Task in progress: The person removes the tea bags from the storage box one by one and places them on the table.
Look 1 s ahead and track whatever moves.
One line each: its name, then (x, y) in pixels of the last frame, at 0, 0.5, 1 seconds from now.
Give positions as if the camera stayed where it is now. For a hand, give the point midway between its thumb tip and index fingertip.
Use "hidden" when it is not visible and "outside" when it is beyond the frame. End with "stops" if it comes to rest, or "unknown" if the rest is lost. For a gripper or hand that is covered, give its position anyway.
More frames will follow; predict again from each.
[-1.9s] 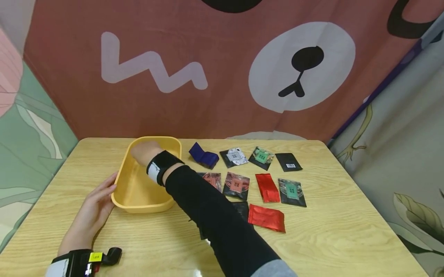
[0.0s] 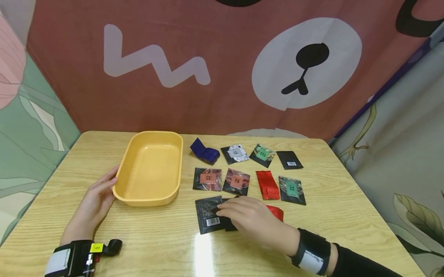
right hand: (225, 216) (272, 216) unknown

